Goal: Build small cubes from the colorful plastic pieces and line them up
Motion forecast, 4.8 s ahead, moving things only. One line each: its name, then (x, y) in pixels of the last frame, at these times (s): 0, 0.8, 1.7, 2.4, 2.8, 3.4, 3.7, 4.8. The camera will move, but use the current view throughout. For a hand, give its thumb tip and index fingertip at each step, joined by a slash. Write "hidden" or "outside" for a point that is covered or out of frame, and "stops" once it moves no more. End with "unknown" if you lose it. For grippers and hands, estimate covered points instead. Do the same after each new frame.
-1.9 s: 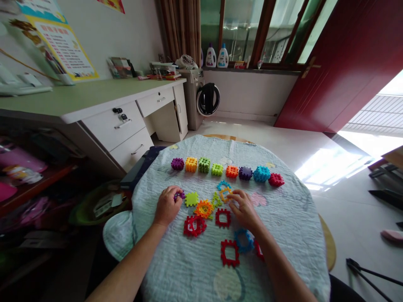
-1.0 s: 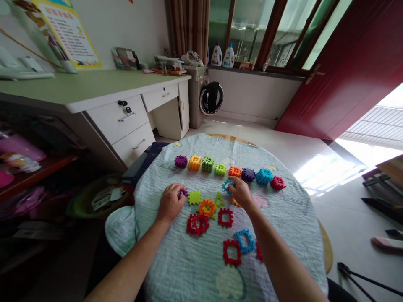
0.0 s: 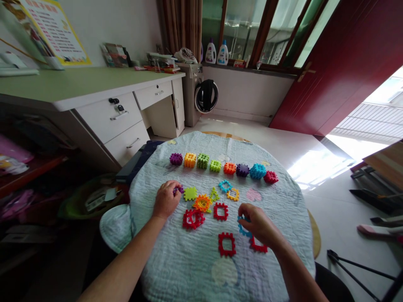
light blue frame piece: (225, 186) (225, 186) (223, 185) (264, 168) (262, 168) hidden hidden hidden
blue square frame piece: (245, 225) (237, 213) (225, 184) (265, 167) (262, 167) hidden hidden hidden
red square frame piece: (258, 243) (258, 243) (258, 243) (258, 243) (258, 243) (258, 243) (258, 243) (240, 212)
right hand: (243, 221)/(240, 219) (234, 216)/(237, 208) (222, 188)/(229, 185) (264, 172)/(262, 162) (261, 172)/(258, 163) (264, 172)/(263, 161) (260, 208)/(258, 204) (239, 215)/(239, 219)

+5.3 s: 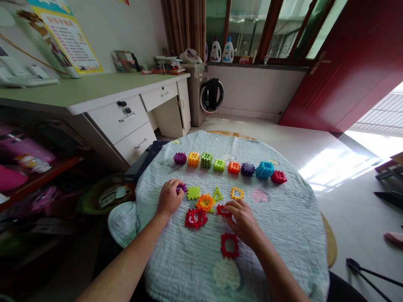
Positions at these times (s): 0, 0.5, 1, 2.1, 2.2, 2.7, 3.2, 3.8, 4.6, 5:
red square frame piece: (224, 210) (225, 212) (254, 204) (244, 213) (245, 213) (248, 212) (290, 181) (282, 173) hidden hidden
red square frame piece: (244, 213) (244, 213) (244, 214) (244, 215) (245, 215) (248, 214) (290, 182) (282, 175) hidden hidden
right hand: (226, 216)/(221, 213) (222, 218)/(223, 203) (247, 207)/(251, 199) (243, 220)/(243, 210) (244, 220)/(243, 209) (250, 218)/(248, 210) (287, 186)/(284, 176) (283, 179)/(278, 170) (279, 186)/(278, 177) (234, 237)/(230, 231)

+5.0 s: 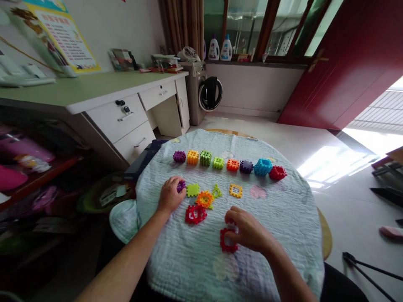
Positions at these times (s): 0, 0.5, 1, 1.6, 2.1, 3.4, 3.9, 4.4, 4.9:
red square frame piece: (229, 240) (230, 214) stops
orange plastic piece: (205, 199) (205, 199) (205, 199) (205, 199) (203, 199) (209, 179) (234, 162) stops
right hand: (232, 231)/(228, 226) (239, 212)/(231, 206) (229, 221)/(228, 208) (232, 220)/(227, 207) (203, 207)/(201, 196) (207, 183)/(210, 179) (235, 167)/(235, 160) (234, 166)/(234, 157) (239, 194)/(237, 186)

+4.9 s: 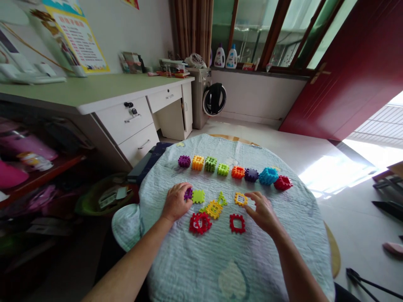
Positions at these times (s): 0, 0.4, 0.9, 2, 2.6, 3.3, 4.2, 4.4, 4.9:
yellow square frame piece: (241, 200) (240, 201) (240, 201) (240, 201) (239, 200) (240, 200) (197, 159) (198, 160) hidden
yellow plastic piece: (214, 210) (214, 210) (214, 206) (247, 209) (242, 200) (241, 199) (199, 158) (200, 159) hidden
right hand: (245, 203)/(243, 194) (240, 205)/(240, 195) (216, 216)/(211, 212) (249, 215)/(243, 202) (241, 204)/(238, 194) (238, 204)/(240, 196) (197, 163)/(200, 155) (197, 164)/(200, 157) (230, 187)/(232, 180)

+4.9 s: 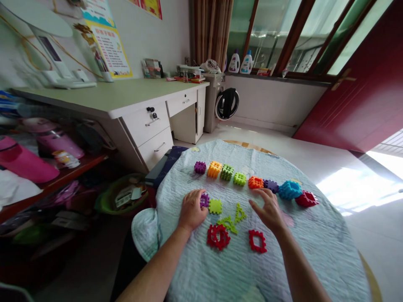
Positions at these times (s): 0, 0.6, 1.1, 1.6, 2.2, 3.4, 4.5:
purple plastic piece: (204, 200) (202, 203) (195, 179) (201, 162) hidden hidden hidden
left hand: (202, 207)/(206, 192) (197, 208)/(206, 196) (195, 187)/(200, 175) (198, 167)/(205, 158) (203, 178)/(211, 167) (215, 204)/(220, 191) (207, 199)/(212, 193)
right hand: (250, 199)/(251, 191) (260, 212)/(259, 208) (263, 211)/(261, 209) (264, 210)/(261, 209) (264, 210)/(261, 209) (265, 210)/(261, 209) (221, 207)/(221, 197)

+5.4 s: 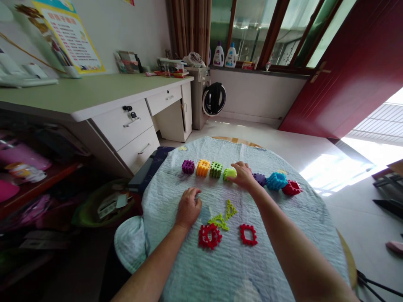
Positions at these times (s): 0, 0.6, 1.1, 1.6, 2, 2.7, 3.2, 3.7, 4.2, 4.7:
lime green triangle piece: (230, 210) (230, 210) (227, 209) (233, 208) (229, 207) (232, 206) (234, 205) (236, 207) (239, 206) hidden
lime green triangle piece: (219, 221) (218, 222) (227, 212) (231, 213) (229, 210) (225, 215) (230, 222) stops
right hand: (229, 178)/(230, 168) (223, 229)/(218, 223) (230, 217)/(228, 208) (239, 211)/(238, 206) (231, 215)/(227, 207) (226, 212)/(222, 215) (230, 212)/(226, 204) (240, 211)/(238, 205) (247, 210)/(242, 203) (241, 221)/(230, 212)

